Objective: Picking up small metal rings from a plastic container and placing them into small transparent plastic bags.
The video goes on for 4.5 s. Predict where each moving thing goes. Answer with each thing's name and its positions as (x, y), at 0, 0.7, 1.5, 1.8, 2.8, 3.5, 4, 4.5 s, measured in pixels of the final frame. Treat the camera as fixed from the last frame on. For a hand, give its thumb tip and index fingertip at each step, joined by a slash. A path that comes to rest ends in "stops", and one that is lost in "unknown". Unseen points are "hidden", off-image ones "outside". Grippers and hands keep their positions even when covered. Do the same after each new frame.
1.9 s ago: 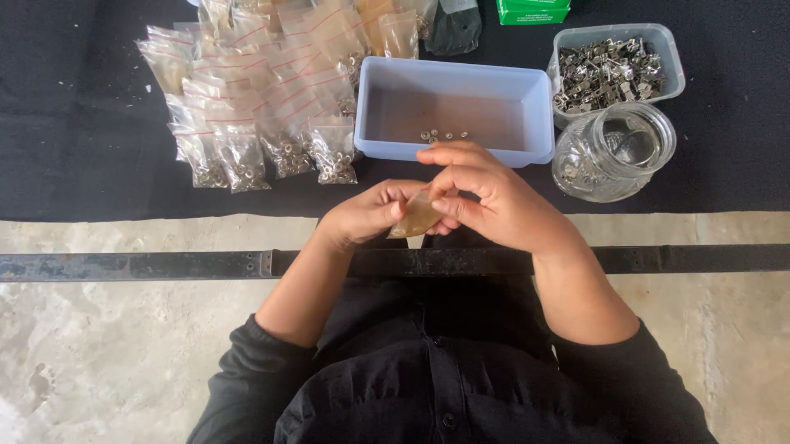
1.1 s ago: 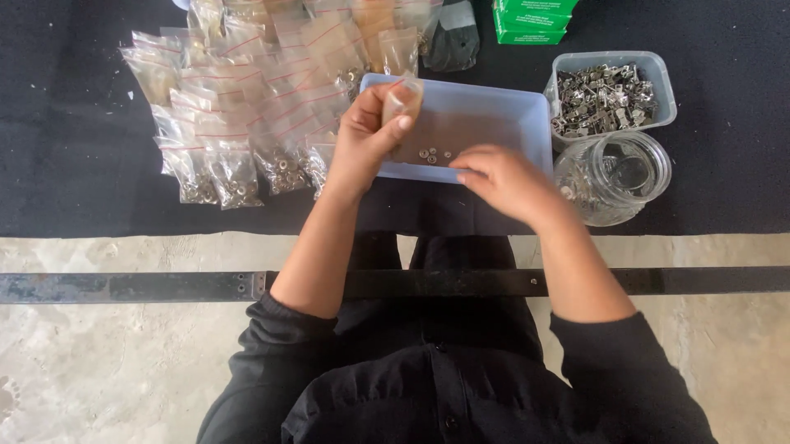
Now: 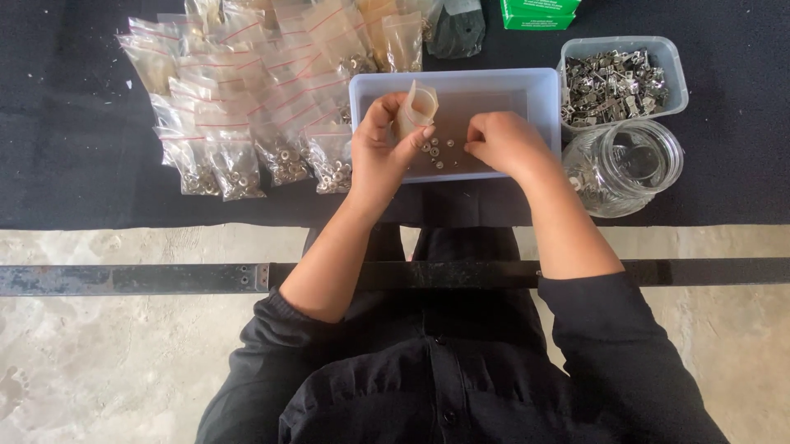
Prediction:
small yellowish zip bag: (416, 115) (402, 113) (404, 111) (405, 112) (409, 98) (413, 96) stops
left hand: (437, 129)/(414, 101) (421, 124)/(398, 97) (425, 124)/(401, 99) (426, 125)/(402, 98) (427, 113)/(405, 89) (431, 111)/(407, 86) stops
right hand: (472, 146)/(470, 145) (401, 164)/(421, 163) (516, 159)/(525, 151) (524, 160)/(524, 164) (459, 138)/(456, 129) (472, 99)/(472, 97) (455, 121)/(458, 117) (442, 123)/(449, 124)

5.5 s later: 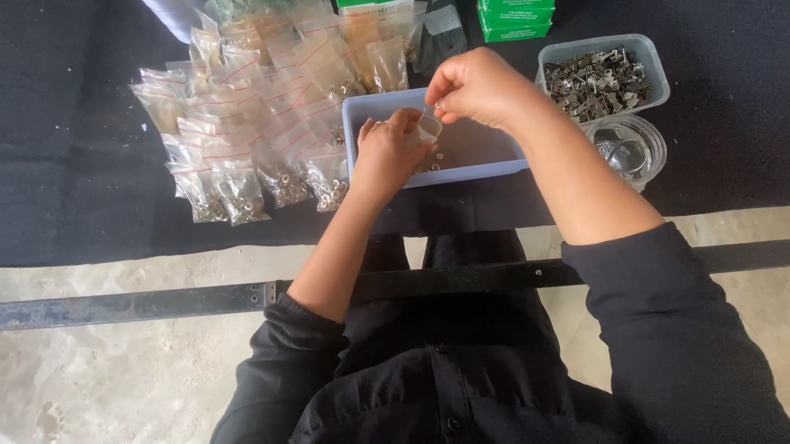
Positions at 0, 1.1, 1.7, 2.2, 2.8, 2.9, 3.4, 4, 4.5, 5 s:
small yellowish zip bag: (425, 132) (422, 137) (421, 128) (409, 123) (414, 125) (418, 125) (421, 127) (409, 121) (420, 128) (421, 130)
left hand: (430, 148)/(416, 118) (429, 146)/(413, 120) (427, 140)/(411, 113) (418, 134)/(400, 110) (421, 137)/(401, 112) (422, 141)/(404, 113) (424, 142)/(409, 113) (420, 132)/(397, 106) (424, 142)/(409, 118) (425, 143)/(411, 116)
right hand: (443, 106)/(430, 106) (434, 105)/(419, 118) (452, 103)/(439, 98) (441, 166)/(438, 156) (454, 161)/(454, 153) (442, 156)/(441, 145) (450, 116)/(448, 123) (430, 172)/(432, 166) (436, 102)/(434, 105) (433, 115)/(419, 113)

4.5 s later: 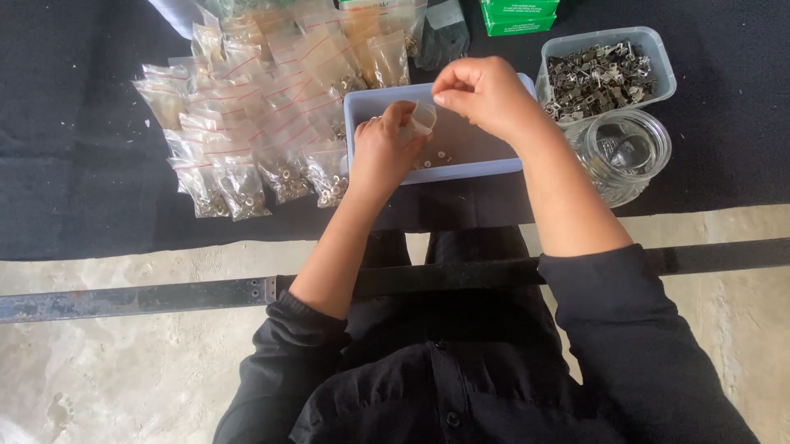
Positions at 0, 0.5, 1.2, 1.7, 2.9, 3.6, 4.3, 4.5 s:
small yellowish zip bag: (421, 123) (422, 125) (418, 135) (409, 132) (371, 120) (377, 117) (383, 112) (383, 111)
left hand: (425, 137)/(410, 113) (426, 139)/(412, 111) (426, 150)/(405, 121) (422, 145)/(400, 117) (383, 130)/(359, 109) (384, 129)/(363, 106) (388, 124)/(373, 107) (389, 124)/(374, 104)
right hand: (437, 96)/(435, 100) (434, 110)/(420, 108) (451, 152)/(443, 143) (445, 143)/(444, 139) (416, 137)/(414, 133) (429, 164)/(434, 164) (421, 170)/(429, 164) (432, 168)/(430, 169)

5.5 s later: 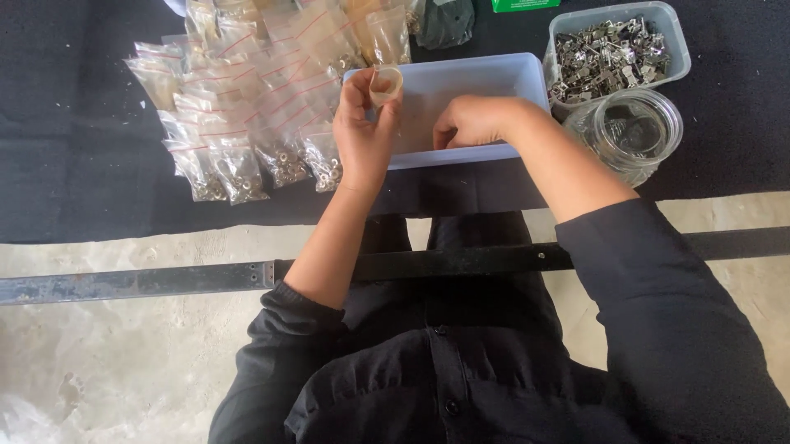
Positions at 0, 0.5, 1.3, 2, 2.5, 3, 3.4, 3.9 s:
small yellowish zip bag: (385, 90) (383, 90) (287, 117) (288, 170) stops
clear zip bag of silver rings: (322, 159) (322, 159) (322, 159) (322, 159) (322, 159) (322, 159) (327, 157) (445, 143)
bunch of small metal rings: hidden (444, 141) (499, 154) (480, 215) (481, 218) (484, 217) (483, 218) (491, 172)
left hand: (392, 104)/(376, 79) (379, 89)/(375, 68) (297, 88)/(305, 75) (263, 157)/(267, 140) (266, 139)/(265, 122) (316, 137)/(312, 145) (305, 132)/(285, 138) (449, 120)/(420, 115)
right hand: (450, 153)/(442, 158) (446, 140)/(439, 145) (500, 138)/(499, 137) (476, 202)/(467, 199) (477, 202)/(470, 204) (478, 202)/(470, 203) (478, 202)/(472, 204) (479, 151)/(465, 111)

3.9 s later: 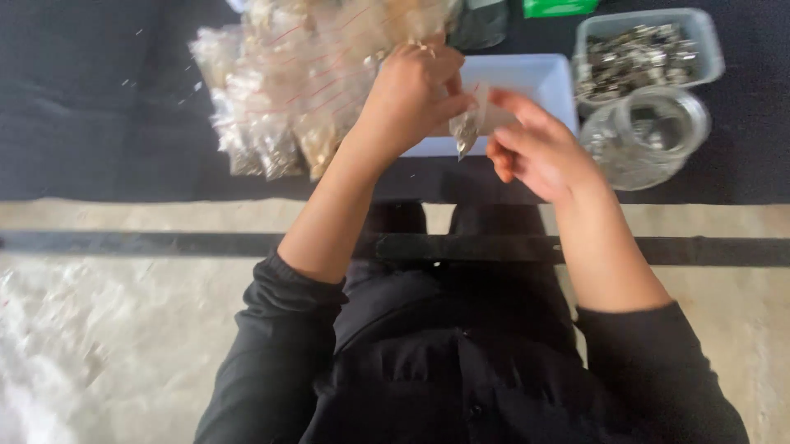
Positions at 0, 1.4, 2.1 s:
clear zip bag of silver rings: (468, 122) (472, 87) (471, 87)
bunch of small metal rings: (510, 153) (508, 87) (492, 63)
left hand: (472, 102)/(446, 94) (470, 82)/(466, 90) (476, 98)/(480, 83)
right hand: (499, 132)/(489, 97) (512, 101)/(494, 88) (497, 67)/(476, 72)

